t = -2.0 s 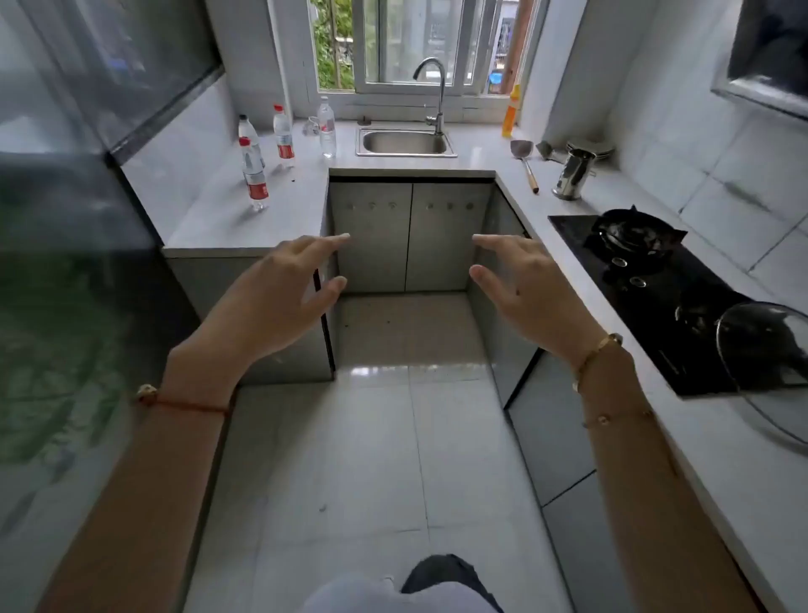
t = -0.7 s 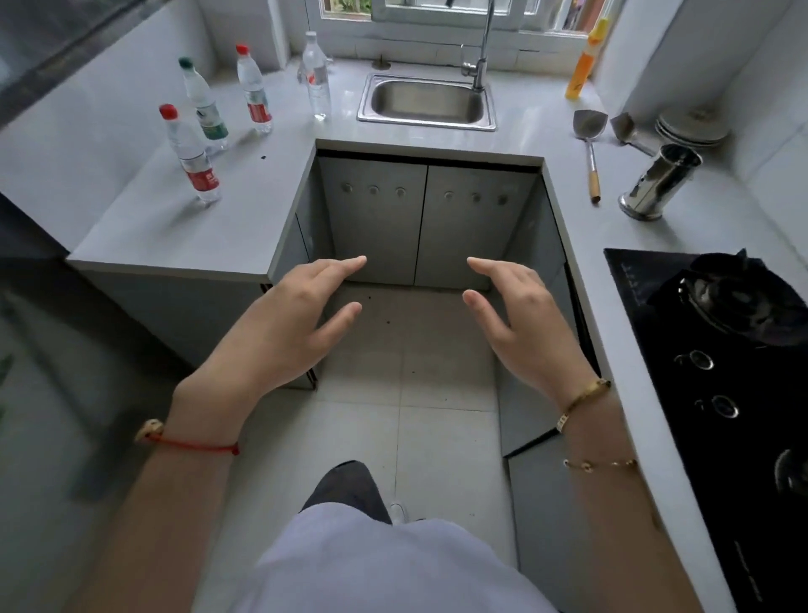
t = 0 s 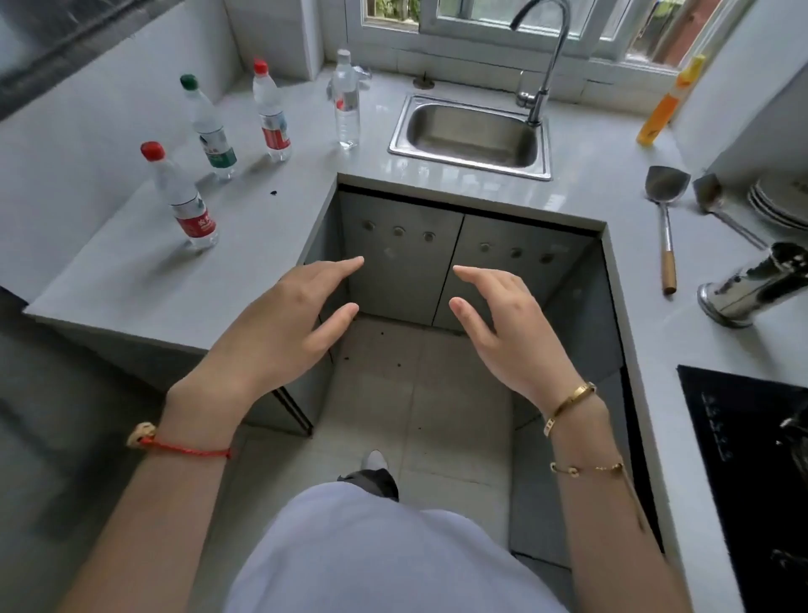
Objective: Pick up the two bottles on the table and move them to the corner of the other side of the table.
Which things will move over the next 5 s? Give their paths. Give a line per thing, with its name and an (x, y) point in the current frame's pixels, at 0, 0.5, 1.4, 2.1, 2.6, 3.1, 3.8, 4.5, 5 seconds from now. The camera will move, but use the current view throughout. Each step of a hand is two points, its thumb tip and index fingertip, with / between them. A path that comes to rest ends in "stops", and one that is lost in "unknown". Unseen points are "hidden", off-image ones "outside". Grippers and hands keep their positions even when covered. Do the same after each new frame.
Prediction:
red-capped bottle with red and white label: (183, 198) (183, 198) (183, 198) (183, 198) (183, 198) (185, 197) (198, 201) (271, 255) (321, 316)
green-capped bottle with green label: (210, 129) (210, 129) (210, 129) (210, 129) (210, 129) (207, 129) (226, 152) (269, 203) (299, 270)
left hand: (353, 305)/(359, 254) (322, 198)/(321, 162) (267, 124)/(245, 103) (215, 124)/(191, 106) (153, 138)/(137, 124) (159, 152)/(160, 147) (181, 162)/(177, 151) (266, 213)/(252, 204) (322, 272)/(302, 272)
right hand: (456, 300)/(457, 269) (398, 183)/(396, 166) (300, 103)/(284, 96) (248, 110)/(230, 104) (185, 81)/(172, 74) (193, 89)/(180, 87) (206, 106)/(196, 109) (255, 160)/(243, 167) (280, 229)/(276, 242)

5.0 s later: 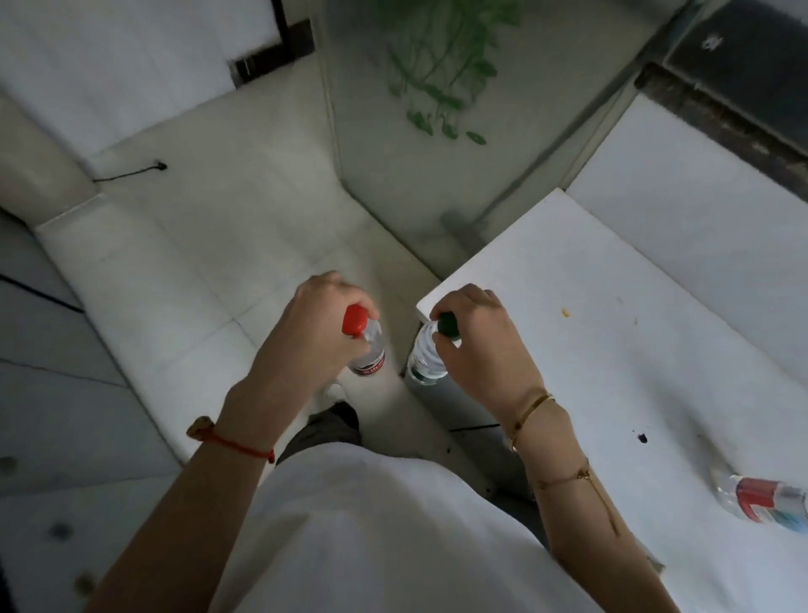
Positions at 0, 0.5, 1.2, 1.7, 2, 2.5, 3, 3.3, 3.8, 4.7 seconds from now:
red-capped bottle with red and white label: (366, 344) (206, 274) (36, 217) outside outside outside outside outside outside outside
green-capped bottle with green label: (431, 351) (273, 263) (113, 190) (6, 92) outside outside outside outside outside outside
left hand: (363, 336)/(375, 315) (192, 267)/(202, 244) (8, 206)/(5, 178) outside outside outside outside outside outside outside
right hand: (449, 325)/(439, 317) (276, 234)/(264, 228) (88, 151)/(81, 149) outside outside outside outside outside outside outside

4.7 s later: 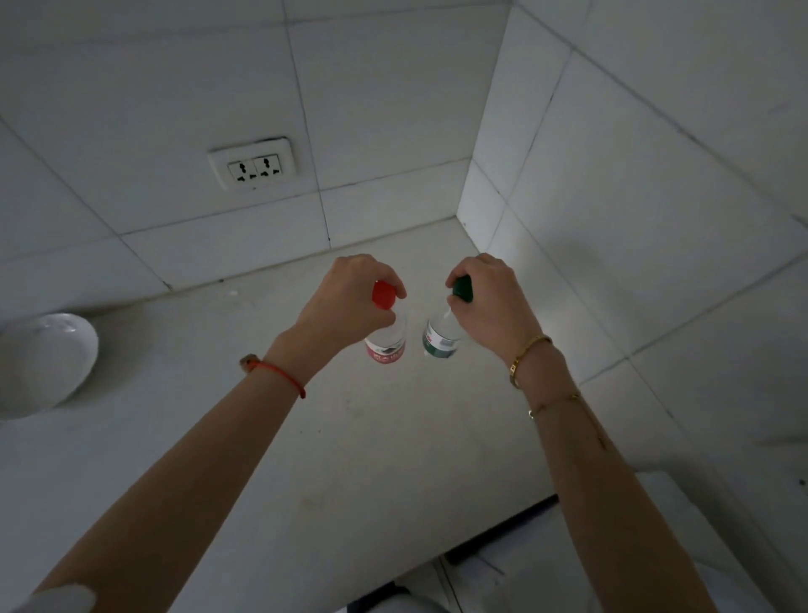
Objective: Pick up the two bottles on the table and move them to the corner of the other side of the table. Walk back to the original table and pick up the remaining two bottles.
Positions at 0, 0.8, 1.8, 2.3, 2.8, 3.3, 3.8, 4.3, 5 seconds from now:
red-capped bottle with red and white label: (386, 326) (425, 216) (434, 200) (434, 195) (434, 195) (434, 195) (434, 195) (434, 195) hidden
green-capped bottle with green label: (446, 324) (460, 218) (458, 195) (463, 187) (463, 187) (463, 187) (463, 187) (463, 187) hidden
left hand: (386, 315)/(403, 295) (429, 194)/(441, 181) (438, 166)/(451, 159) (443, 171)/(449, 143) (415, 197)/(415, 168) (304, 276)/(304, 245) (57, 490)/(66, 442) outside unknown
right hand: (455, 294)/(451, 281) (472, 179)/(466, 174) (461, 153)/(463, 145) (467, 161)/(472, 138) (456, 184)/(460, 161) (385, 253)/(386, 224) (218, 386)/(214, 343) outside unknown

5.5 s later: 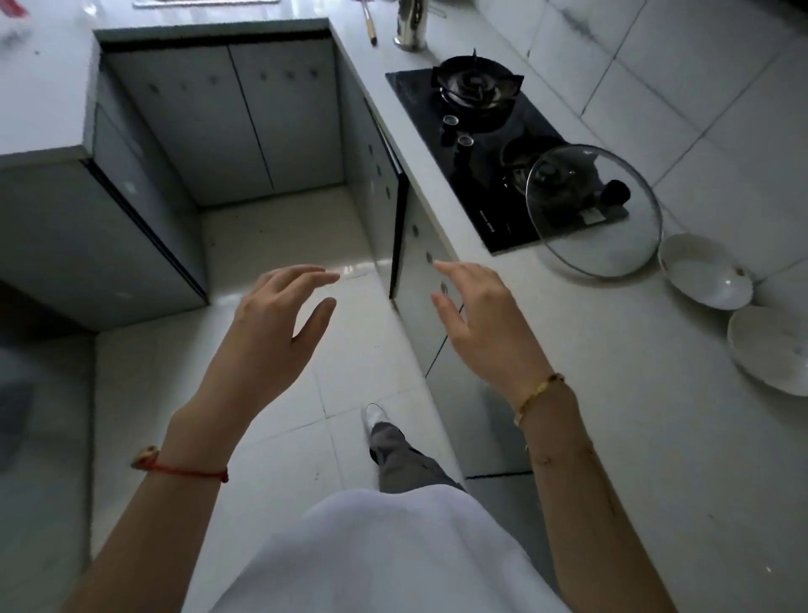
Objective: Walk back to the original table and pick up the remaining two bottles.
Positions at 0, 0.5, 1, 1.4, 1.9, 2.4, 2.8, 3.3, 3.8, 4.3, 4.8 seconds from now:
left hand: (331, 301)/(336, 278) (243, 180)/(244, 164) (170, 108)/(169, 102) (107, 56)/(107, 47) outside outside outside outside outside outside outside
right hand: (437, 293)/(438, 262) (319, 173)/(313, 155) (246, 100)/(239, 89) (184, 48)/(178, 41) outside outside outside outside outside outside outside

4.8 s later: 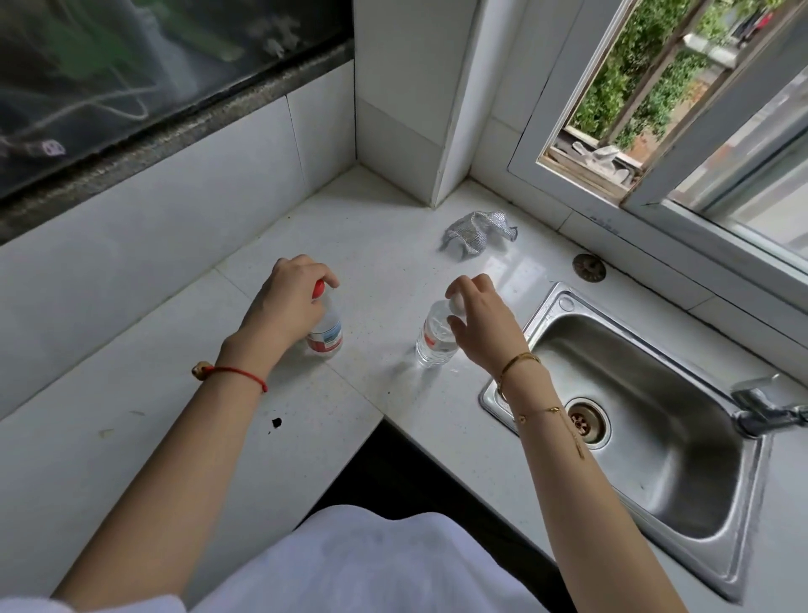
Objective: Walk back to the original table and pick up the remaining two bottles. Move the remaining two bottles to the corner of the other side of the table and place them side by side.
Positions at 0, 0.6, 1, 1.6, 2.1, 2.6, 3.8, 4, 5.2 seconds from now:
red-capped bottle with red and blue label: (324, 321) (325, 366) (354, 434) (455, 493) outside outside hidden hidden hidden
clear bottle with white cap: (441, 332) (435, 348) (438, 401) (541, 492) outside outside hidden hidden hidden
left hand: (311, 296)/(335, 282) (310, 360)/(339, 345) (348, 455)/(384, 439) (491, 547)/(518, 539) outside outside unknown
right hand: (454, 318)/(452, 295) (453, 349)/(445, 326) (469, 424)/(455, 402) (595, 559)/(597, 532) outside outside unknown

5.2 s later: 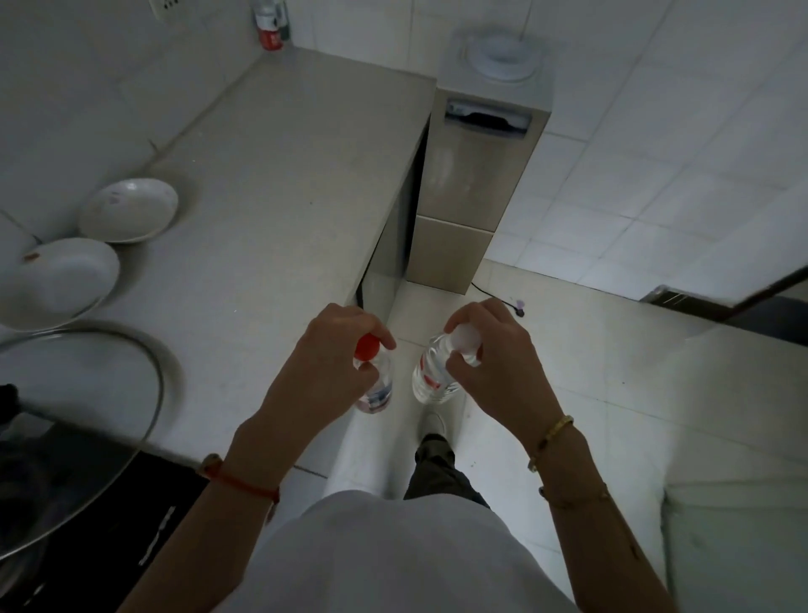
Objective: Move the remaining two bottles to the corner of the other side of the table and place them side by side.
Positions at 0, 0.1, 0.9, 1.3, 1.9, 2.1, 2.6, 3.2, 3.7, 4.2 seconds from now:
red-capped bottle with red and blue label: (372, 375) (389, 343) (445, 165) (424, 113) (397, 56) (390, 44) (372, 11) outside outside outside
clear bottle with white cap: (441, 367) (454, 337) (484, 157) (457, 106) (422, 55) (414, 43) (390, 7) outside outside outside
left hand: (377, 371)/(388, 342) (392, 339)/(403, 312) (437, 169)/(452, 142) (418, 117)/(429, 96) (393, 61)/(400, 41) (386, 49)/(391, 29) (366, 12)/outside outside outside outside
right hand: (450, 356)/(452, 332) (459, 327)/(462, 303) (485, 153)/(485, 134) (457, 100)/(455, 86) (422, 50)/(419, 36) (412, 41)/(410, 26) (390, 4)/outside outside outside outside

